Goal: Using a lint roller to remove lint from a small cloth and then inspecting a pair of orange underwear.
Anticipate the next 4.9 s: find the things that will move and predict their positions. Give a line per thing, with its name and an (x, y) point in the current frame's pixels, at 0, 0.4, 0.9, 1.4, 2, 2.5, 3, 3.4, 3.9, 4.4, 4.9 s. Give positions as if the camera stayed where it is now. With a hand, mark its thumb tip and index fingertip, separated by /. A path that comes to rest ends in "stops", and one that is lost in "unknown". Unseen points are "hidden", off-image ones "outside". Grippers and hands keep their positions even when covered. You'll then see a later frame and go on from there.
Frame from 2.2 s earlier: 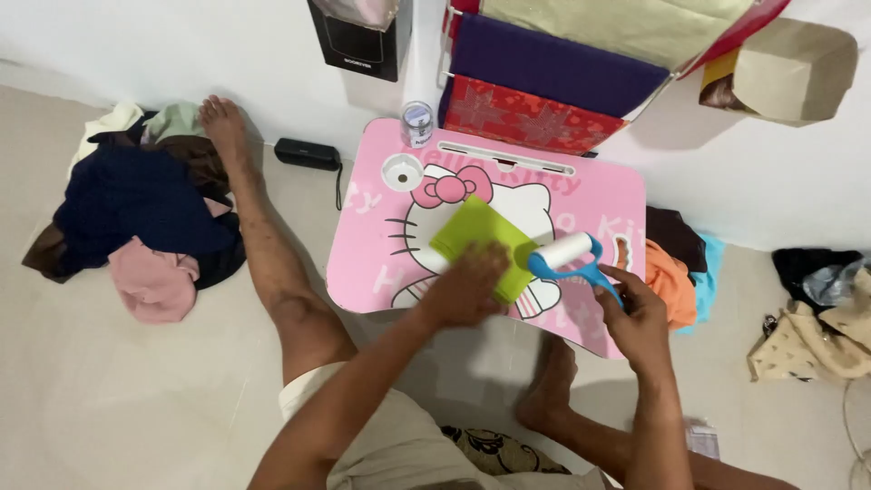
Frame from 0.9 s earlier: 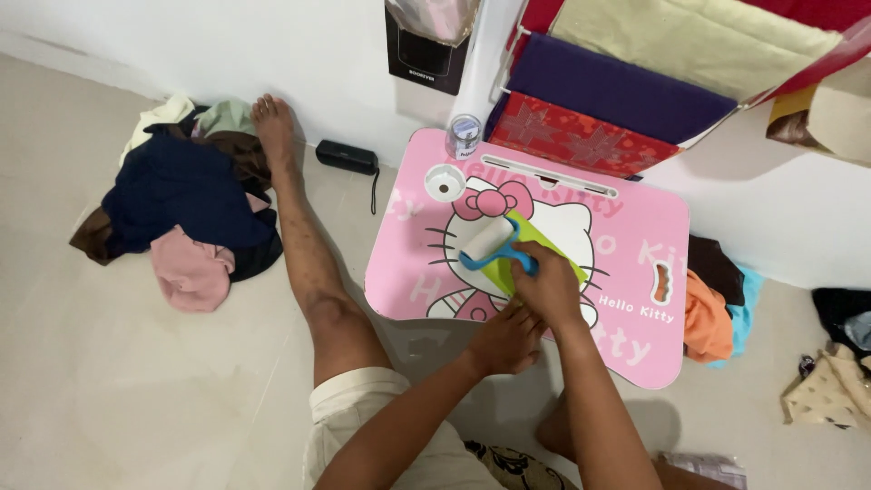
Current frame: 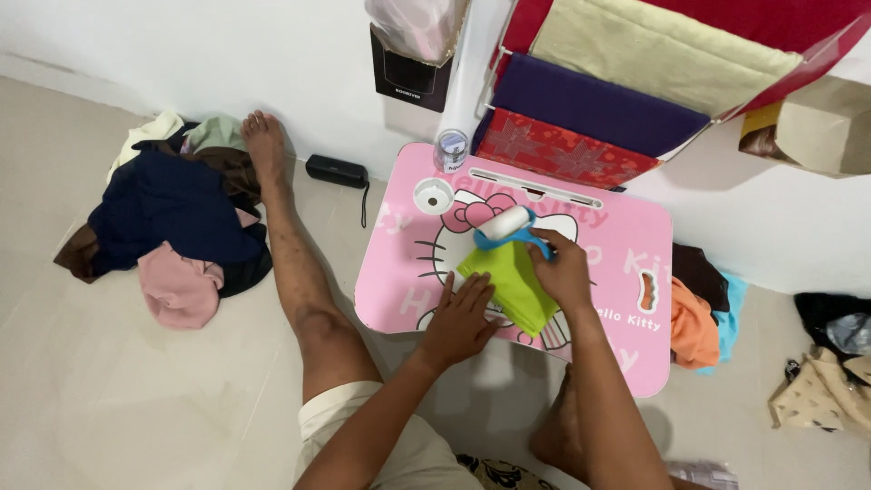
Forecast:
lime green folded cloth: (512, 283) (512, 273) (516, 279) (521, 278) (514, 278) (522, 284) (520, 286) (517, 309) (520, 302) stops
blue-handled lint roller: (514, 231) (547, 299) (530, 287) (583, 331) outside (819, 169) stops
left hand: (504, 320)/(494, 287) (478, 296)/(480, 272) (478, 297)/(482, 273) (476, 299)/(480, 276) (470, 297)/(470, 257) (474, 300)/(475, 275) (487, 350)/(494, 293) (470, 328)/(474, 320) (490, 263)/(492, 249) (518, 303)/(511, 263) (551, 326)/(544, 276)
right hand: (532, 247)/(530, 231) (566, 319)/(564, 300) (549, 303)/(545, 282) (606, 350)/(601, 328) (860, 200)/outside (834, 237)/outside (521, 350)/(531, 310) (544, 353)/(542, 335) (560, 282)/(571, 271) (521, 305)/(543, 273) (677, 291)/(708, 283)

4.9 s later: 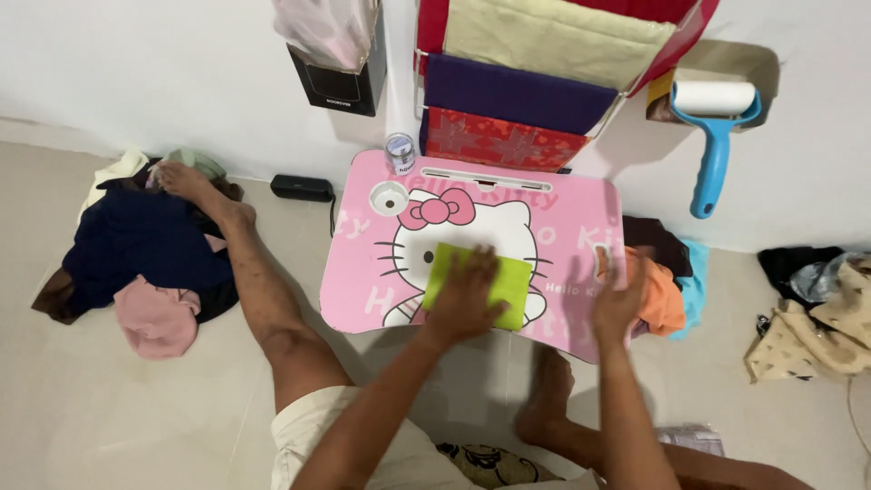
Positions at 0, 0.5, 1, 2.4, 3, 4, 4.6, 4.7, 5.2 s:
blue-handled lint roller: (716, 127) (717, 116) (616, 228) (430, 276) (449, 258) (538, 297) (512, 311) (524, 318) (500, 300)
left hand: (508, 308)/(497, 261) (546, 345)/(532, 281) (528, 345)/(536, 289) (519, 315)/(519, 311) (530, 317)/(528, 308) (458, 274)/(459, 249) stops
right hand: (618, 258)/(647, 247) (701, 171)/(723, 141) (633, 259)/(641, 232) (452, 291)/(445, 269) (471, 276)/(465, 255) (557, 308)/(559, 298) (531, 324)/(532, 312) (544, 331)/(546, 320) (520, 312)/(522, 297)

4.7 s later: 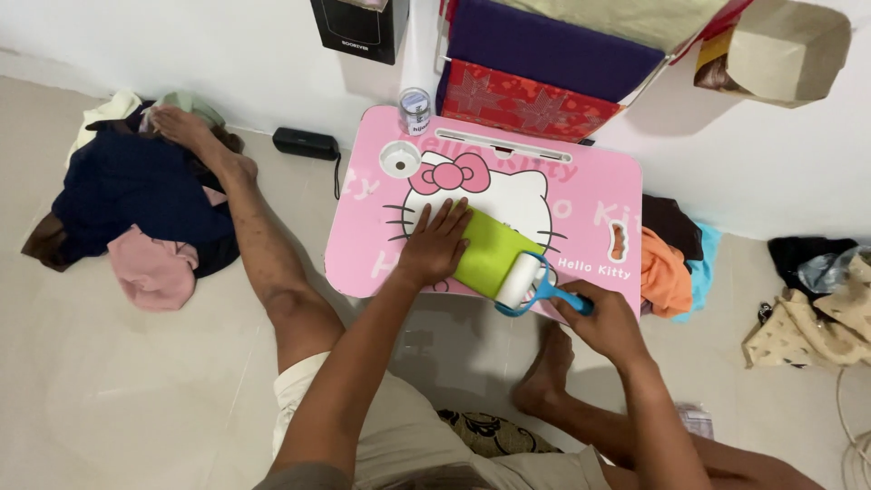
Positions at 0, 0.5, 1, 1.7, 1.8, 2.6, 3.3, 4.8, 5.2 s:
blue-handled lint roller: (536, 287) (512, 267) (533, 245) (754, 149) (831, 89) (775, 100) stops
left hand: (468, 241)/(471, 214) (468, 240)/(470, 214) (469, 240)/(470, 213) (442, 224)/(448, 194) (431, 221)/(438, 195) (414, 246)/(422, 241) (408, 109)/(411, 105) (405, 92)/(408, 88) (402, 79)/(404, 87)
right hand: (556, 302)/(558, 291) (532, 281)/(534, 266) (546, 258)/(550, 247) (749, 205)/(765, 181) (805, 144)/(826, 123) (777, 244)/(777, 229) (586, 253)/(574, 238) (575, 256)/(560, 240) (576, 258)/(562, 241)

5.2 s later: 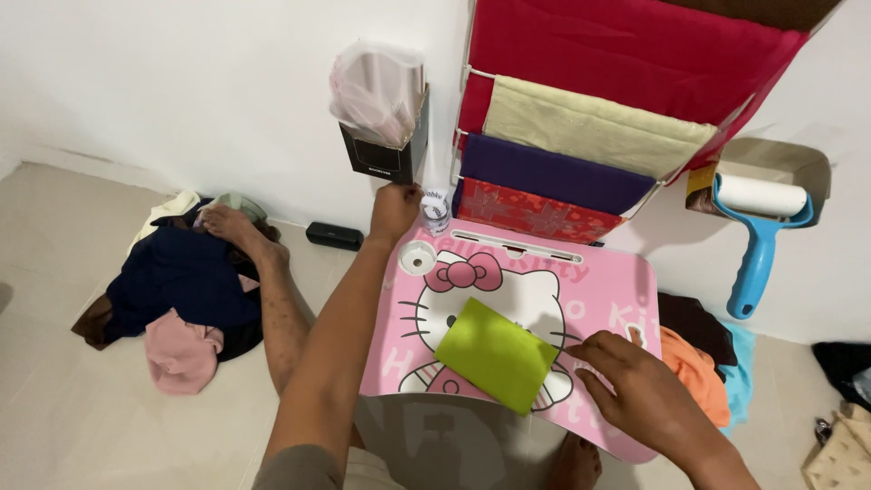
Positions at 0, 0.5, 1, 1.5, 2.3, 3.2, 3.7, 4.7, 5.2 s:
white hijabku label sticker: (427, 203) (507, 319) (507, 335) (504, 335) (502, 354) (500, 357) (503, 355) hidden hidden
left hand: (419, 192)/(421, 198) (493, 312)/(497, 307) (495, 326)/(501, 316) (473, 401)/(480, 356) (458, 399)/(469, 371) (447, 399)/(466, 367) (458, 364)/(461, 351) (466, 337)/(465, 320) (476, 345)/(464, 328)
right hand: (580, 374)/(565, 354) (597, 383)/(585, 360) (596, 391)/(588, 372) (489, 418)/(499, 348) (522, 411)/(513, 379) (534, 424)/(522, 379) (543, 392)/(535, 381) (520, 376)/(503, 332) (498, 354)/(501, 340)

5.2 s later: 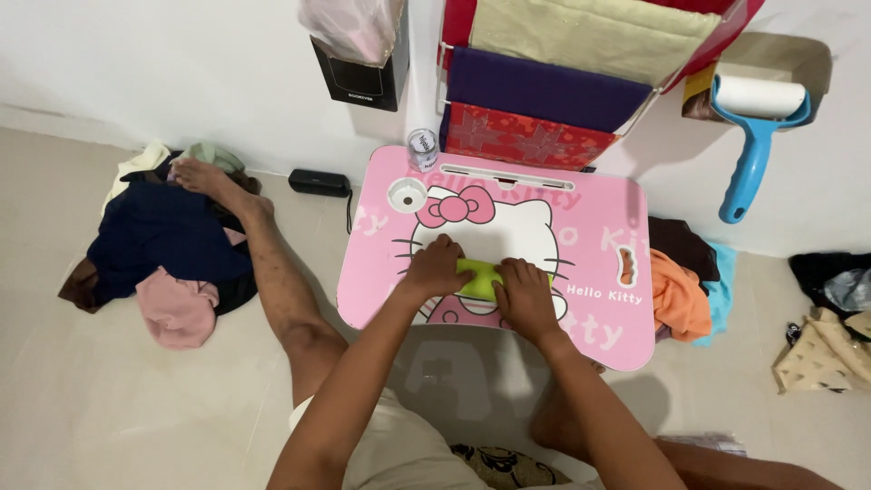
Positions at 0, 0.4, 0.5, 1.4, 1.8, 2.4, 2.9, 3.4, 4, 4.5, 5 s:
lime green folded cloth: (489, 280) (488, 285) (489, 285) (513, 310) (550, 307) (565, 266) (569, 256) (572, 260) stops
clear plastic bag: hidden hidden hidden hidden hidden hidden hidden outside outside outside (516, 162)
left hand: (473, 276)/(460, 261) (479, 279)/(469, 263) (483, 279)/(475, 258) (499, 256)/(496, 230) (528, 245)/(526, 214) (367, 58)/(349, 13) (358, 25)/outside (330, 22)/outside outside outside (551, 249)/(548, 258)
right hand: (495, 283)/(497, 270) (499, 289)/(499, 269) (501, 291)/(501, 270) (524, 311)/(501, 264) (550, 304)/(526, 260) (565, 256)/(550, 215) (569, 245)/(555, 206) (569, 248)/(556, 208) (577, 253)/(563, 213) (575, 252)/(563, 213) (584, 226)/(552, 236)

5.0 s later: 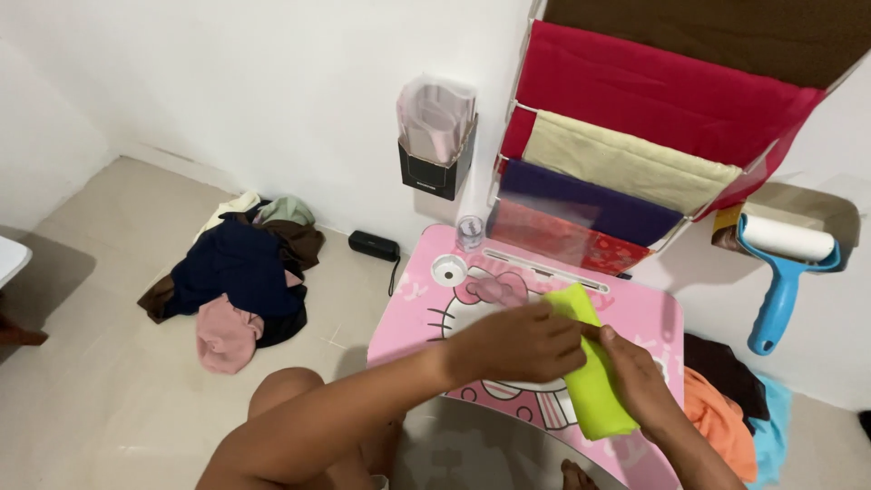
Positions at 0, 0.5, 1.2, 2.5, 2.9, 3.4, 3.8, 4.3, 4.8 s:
lime green folded cloth: (591, 361) (589, 361) (609, 358) (603, 337) (589, 324) (621, 321) (630, 334) (597, 378) (556, 364)
clear plastic bag: (547, 259) (557, 325) (569, 292) (552, 320) (552, 330) (560, 305) (557, 320) (490, 323) (480, 318)
left hand: (569, 341)/(566, 349) (575, 392)/(575, 399) (523, 284)/(522, 270) (535, 291)/(547, 283) (543, 297)/(552, 291) (538, 346)/(554, 328) (539, 353)/(538, 351) (481, 295)/(487, 298) (488, 295)/(493, 303)
right hand: (605, 326)/(576, 331) (582, 352)/(571, 338) (602, 353)/(601, 333) (587, 343)/(592, 316) (570, 345)/(580, 308) (627, 296)/(624, 304) (630, 308)/(625, 308) (595, 375)/(584, 348) (553, 364)/(540, 341)

